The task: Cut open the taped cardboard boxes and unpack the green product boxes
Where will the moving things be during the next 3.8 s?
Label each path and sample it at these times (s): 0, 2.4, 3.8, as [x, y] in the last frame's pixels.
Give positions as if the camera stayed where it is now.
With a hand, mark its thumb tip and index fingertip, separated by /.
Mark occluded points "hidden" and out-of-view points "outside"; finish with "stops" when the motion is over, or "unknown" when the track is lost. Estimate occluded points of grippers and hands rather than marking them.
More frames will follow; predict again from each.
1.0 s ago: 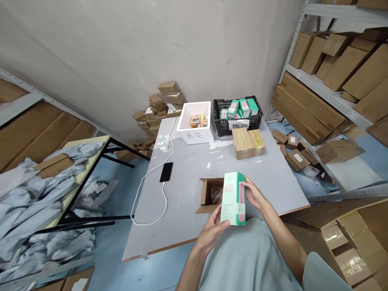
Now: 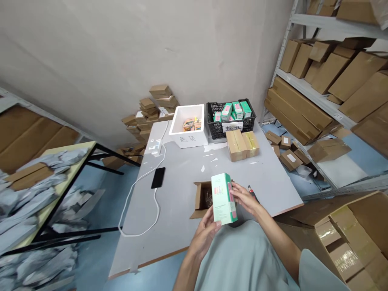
green and pink product box: [224, 199] [219, 112] [219, 112]
open cardboard box with bubble wrap: [204, 199] [204, 199] [164, 231]
right hand: [229, 191]/[226, 184] [226, 118]/[226, 120] [166, 236]/[178, 216]

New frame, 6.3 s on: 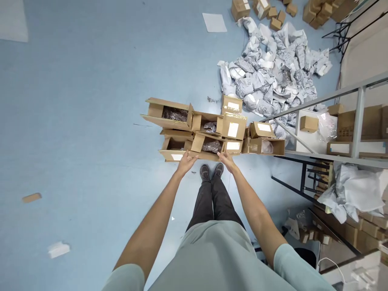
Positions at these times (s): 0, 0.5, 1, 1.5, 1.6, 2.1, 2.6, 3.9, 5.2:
left hand: [198, 155]/[188, 150] [200, 168]/[195, 163] [256, 242]/[244, 230] outside outside outside outside outside outside

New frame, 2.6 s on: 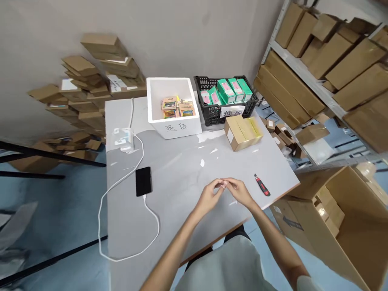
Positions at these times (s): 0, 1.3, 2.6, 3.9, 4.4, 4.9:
small taped cardboard box: [253, 130] [253, 130] [247, 131] [223, 205] [222, 207] [221, 200]
left hand: [225, 185]/[226, 185] [212, 115]/[208, 103] [222, 126]/[214, 112] [220, 223]/[208, 209] [218, 224]/[210, 212] [213, 215]/[210, 210]
right hand: [223, 182]/[218, 181] [209, 105]/[212, 98] [248, 138]/[247, 133] [242, 222]/[233, 212] [239, 218]/[237, 198] [236, 195]/[234, 194]

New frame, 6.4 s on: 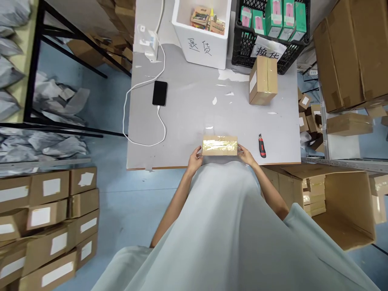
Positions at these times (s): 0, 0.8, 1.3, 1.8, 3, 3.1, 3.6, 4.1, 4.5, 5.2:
small taped cardboard box: [219, 145] [218, 145] [218, 144] [217, 146] [216, 144] [216, 145] [222, 144] [228, 142] [219, 140] [236, 139]
left hand: [205, 157]/[203, 146] [201, 149]/[203, 148] [199, 148]/[205, 153] [201, 147]/[201, 147] [203, 149]/[202, 146] [202, 149]/[202, 147] [203, 148]/[203, 147] [221, 150]/[220, 144] [215, 149]/[212, 142] [225, 144]/[223, 142]
right hand: [235, 152]/[235, 144] [232, 146]/[231, 147] [230, 156]/[230, 153] [231, 145]/[233, 150] [231, 147]/[229, 144] [231, 146]/[230, 142] [233, 149]/[234, 142] [231, 146]/[235, 135] [226, 148]/[226, 135] [249, 141]/[248, 137]

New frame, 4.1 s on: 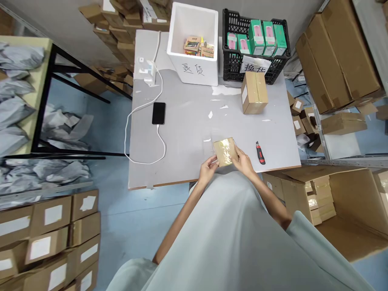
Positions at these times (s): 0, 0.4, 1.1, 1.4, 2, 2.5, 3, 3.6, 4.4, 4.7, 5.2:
small taped cardboard box: [226, 152] [217, 151] [234, 148] [223, 152] [215, 156] [215, 148] [217, 152] [218, 152] [225, 150] [220, 152] [228, 151]
left hand: [220, 161]/[218, 155] [214, 161]/[210, 153] [224, 154]/[222, 153] [209, 158]/[209, 153] [199, 150]/[198, 150] [200, 154]/[199, 150] [204, 156]/[201, 155] [205, 156]/[203, 154] [210, 152]/[212, 153] [207, 155]/[208, 154] [217, 152]/[215, 150]
right hand: [229, 156]/[232, 144] [225, 158]/[224, 146] [246, 149]/[245, 145] [234, 152]/[233, 149] [227, 148]/[228, 148] [233, 148]/[231, 145] [234, 152]/[232, 149] [234, 153]/[232, 150] unknown

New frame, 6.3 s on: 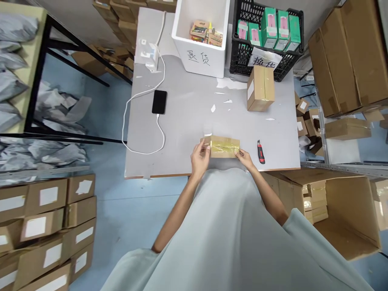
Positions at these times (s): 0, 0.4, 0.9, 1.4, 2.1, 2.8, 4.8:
small taped cardboard box: [222, 147] [236, 149] [240, 146] [218, 147] [202, 153] [204, 149] [211, 150]
larger taped cardboard box: [260, 88] [260, 88] [260, 88] [260, 88] [260, 88] [259, 87] [271, 86]
red and black utility knife: [261, 153] [261, 153] [261, 153] [261, 153] [261, 153] [261, 153] [253, 155]
left hand: [209, 147]/[203, 138] [223, 152]/[223, 147] [223, 158]/[224, 154] [204, 146]/[206, 150] [194, 152]/[193, 150] [236, 134]/[231, 121] [208, 147]/[198, 135]
right hand: [233, 150]/[233, 150] [248, 146]/[243, 146] [248, 145]/[245, 147] [238, 144]/[232, 147] unknown

